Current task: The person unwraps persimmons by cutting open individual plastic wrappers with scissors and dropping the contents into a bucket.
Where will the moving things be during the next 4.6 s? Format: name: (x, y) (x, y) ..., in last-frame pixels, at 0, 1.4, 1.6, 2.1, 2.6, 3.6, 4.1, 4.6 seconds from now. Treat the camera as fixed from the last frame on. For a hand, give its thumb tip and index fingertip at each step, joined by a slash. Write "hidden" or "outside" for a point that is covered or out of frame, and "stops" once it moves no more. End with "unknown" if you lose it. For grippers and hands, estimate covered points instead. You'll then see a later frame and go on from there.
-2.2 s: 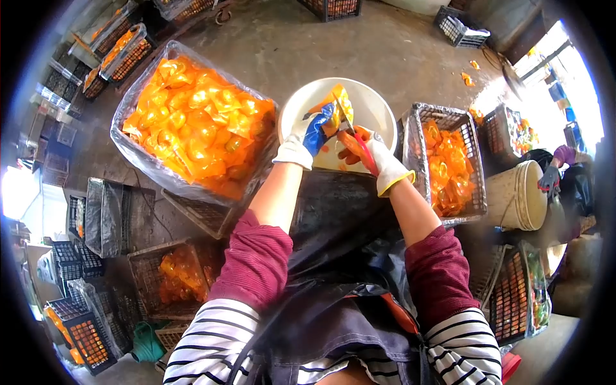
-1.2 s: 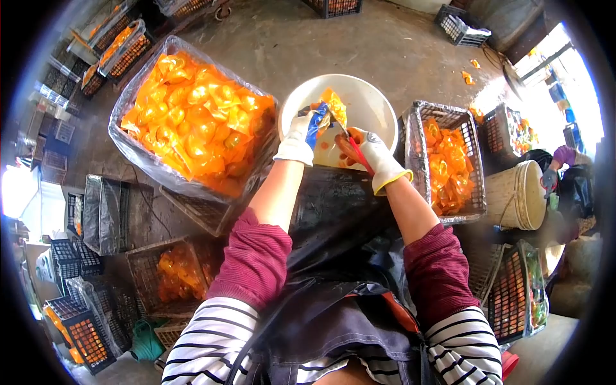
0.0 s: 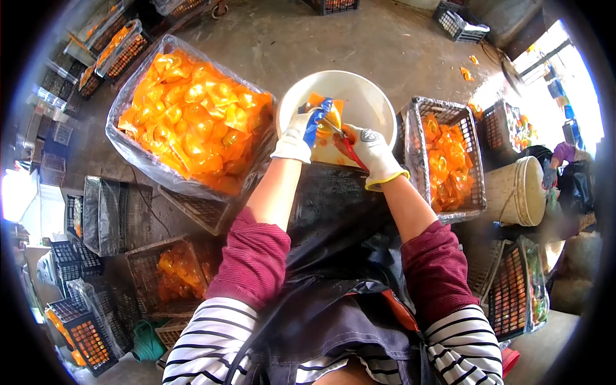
red-handled scissors: (345, 139) (380, 123) (409, 135) (395, 131) (388, 123) (344, 136) stops
orange plastic persimmon packet: (326, 113) (387, 81) hidden hidden hidden hidden hidden hidden
orange plastic persimmon packet: hidden hidden hidden hidden (264, 120) (319, 106) (331, 98) (330, 103)
left hand: (330, 102)/(327, 101) (282, 98)/(282, 92) (227, 118)/(206, 109) (201, 146)/(189, 130) (256, 116)/(260, 109) (309, 94)/(309, 89) (319, 111)/(319, 103) (319, 117)/(320, 110)
right hand: (338, 138)/(341, 136) (380, 104)/(370, 107) (426, 116)/(408, 112) (404, 109)/(389, 110) (386, 111)/(374, 114) (335, 137)/(330, 135) (338, 131)/(337, 128) (338, 136)/(337, 135)

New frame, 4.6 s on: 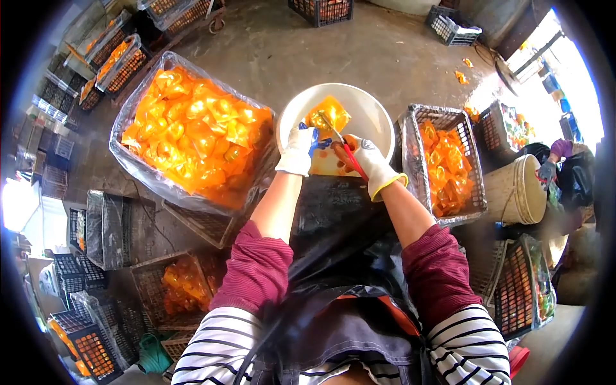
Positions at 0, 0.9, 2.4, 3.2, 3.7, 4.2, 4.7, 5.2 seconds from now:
red-handled scissors: (344, 143) (345, 143) (373, 132) (387, 133) (370, 131) (346, 145) (342, 147) (346, 143)
orange plastic persimmon packet: (327, 116) (331, 115) (371, 92) hidden hidden hidden hidden hidden
orange plastic persimmon packet: hidden hidden hidden hidden (298, 112) (302, 116) (316, 120) (323, 116)
left hand: (317, 129)/(318, 123) (318, 114)/(319, 114) (289, 119)/(288, 116) (203, 113)/(191, 106) (292, 106)/(296, 103) (288, 103)/(300, 97) (307, 109)/(312, 102) (327, 123)/(328, 118)
right hand: (336, 147)/(335, 147) (336, 143)/(331, 145) (367, 120)/(360, 116) (398, 112)/(378, 111) (364, 128)/(352, 128) (339, 150)/(334, 145) (336, 148)/(333, 148) (340, 143)/(336, 144)

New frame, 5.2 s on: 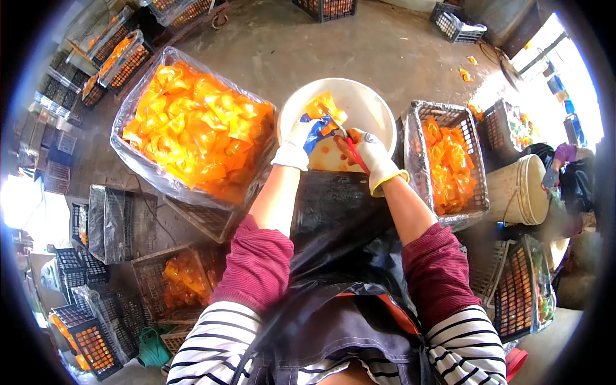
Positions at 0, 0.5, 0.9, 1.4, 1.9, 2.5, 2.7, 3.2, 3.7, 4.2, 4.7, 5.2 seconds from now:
red-handled scissors: (347, 139) (346, 143) (347, 138) (348, 141) (374, 129) hidden hidden hidden hidden (344, 131) (353, 128) (345, 145)
orange plastic persimmon packet: (324, 111) (329, 118) (328, 112) (331, 114) (371, 92) hidden hidden hidden hidden hidden hidden hidden
orange plastic persimmon packet: hidden hidden hidden hidden hidden hidden hidden (240, 115) (286, 120) (290, 118) (292, 122) (303, 122)
left hand: (329, 119)/(330, 113) (325, 129)/(321, 118) (324, 116)/(320, 113) (327, 114)/(324, 108) (294, 115)/(281, 106) (183, 145)/(164, 136) (185, 140)/(173, 130) (237, 114)/(239, 106) (277, 108)/(283, 103) (278, 103)/(295, 98) (287, 110)/(294, 102) (296, 112)/(302, 108)
right hand: (341, 138)/(338, 139) (337, 140)/(335, 138) (342, 136)/(331, 139) (339, 139)/(337, 139) (375, 110)/(368, 109) (408, 115)/(394, 119) (396, 117)/(380, 113) (371, 118)/(362, 110) (361, 123)/(353, 118) (343, 135)/(338, 133) (347, 133)/(343, 126) (334, 152)/(337, 137)

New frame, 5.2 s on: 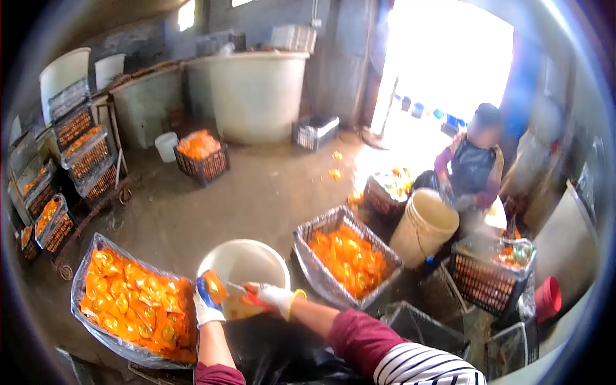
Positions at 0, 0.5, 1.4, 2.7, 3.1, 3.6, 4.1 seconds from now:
orange plastic persimmon packet: (214, 286) (215, 285) (216, 287) (217, 272) (212, 271) (225, 273) (226, 276)
left hand: (206, 280)/(209, 275) (203, 274)/(212, 270) (203, 276)/(210, 275) (221, 276)/(222, 269) (212, 280)/(207, 272) (215, 282)/(214, 281) (218, 283)/(215, 283)

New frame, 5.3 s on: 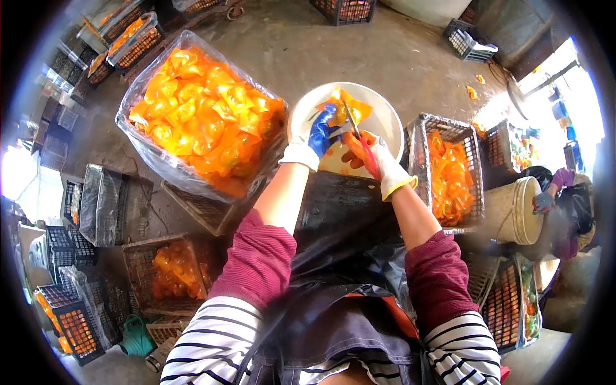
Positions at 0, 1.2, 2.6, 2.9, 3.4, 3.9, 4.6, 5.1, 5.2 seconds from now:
red-handled scissors: (359, 136) (396, 138) (388, 134) (383, 152) (351, 147) stops
orange plastic persimmon packet: (346, 109) (411, 98) hidden hidden hidden hidden hidden hidden hidden
orange plastic persimmon packet: hidden hidden (265, 105) (312, 111) (316, 104) (327, 106) (338, 110) (337, 112) (335, 114)
left hand: (330, 107)/(333, 105) (317, 112)/(306, 98) (264, 100)/(265, 98) (305, 107)/(305, 108) (304, 98)/(308, 96) (317, 102)/(318, 98) (334, 114)/(330, 109) (328, 113)/(329, 108) (325, 114)/(326, 108)
right hand: (348, 138)/(346, 142) (397, 121)/(388, 124) (388, 125)/(375, 123) (373, 131)/(368, 128) (342, 153)/(339, 143) (340, 145)/(337, 146) (350, 142)/(344, 140) (346, 143)/(342, 144) (344, 144)/(340, 146)

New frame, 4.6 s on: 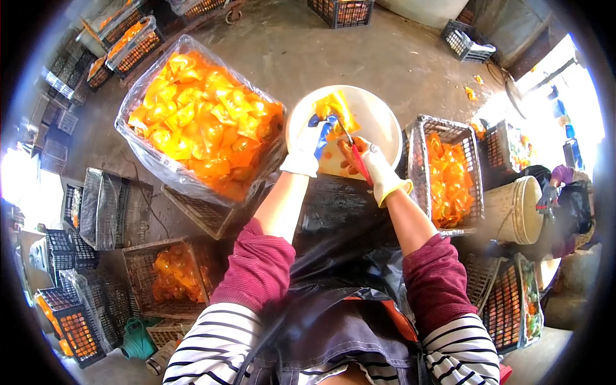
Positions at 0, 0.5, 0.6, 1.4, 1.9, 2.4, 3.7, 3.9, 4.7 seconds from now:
red-handled scissors: (352, 144) (351, 145) (350, 147) (351, 146) (418, 153) (406, 145) (383, 135) (376, 134) (346, 148)
orange plastic persimmon packet: (336, 114) (335, 116) (332, 118) (334, 114) (458, 165) hidden hidden hidden hidden
orange plastic persimmon packet: hidden hidden hidden hidden hidden hidden hidden (230, 113) (311, 112)
left hand: (332, 117)/(328, 113) (326, 117)/(327, 111) (323, 117)/(324, 111) (330, 122)/(323, 111) (224, 135)/(219, 127) (234, 140)/(219, 120) (160, 119)/(167, 111) (215, 105)/(221, 100) (287, 101)/(301, 97)
right hand: (348, 145)/(342, 143) (344, 146)/(340, 147) (341, 148)/(338, 149) (357, 136)/(347, 138) (437, 142)/(417, 129) (420, 129)/(399, 123) (381, 124)/(373, 121) (370, 126)/(362, 126) (340, 152)/(336, 146)

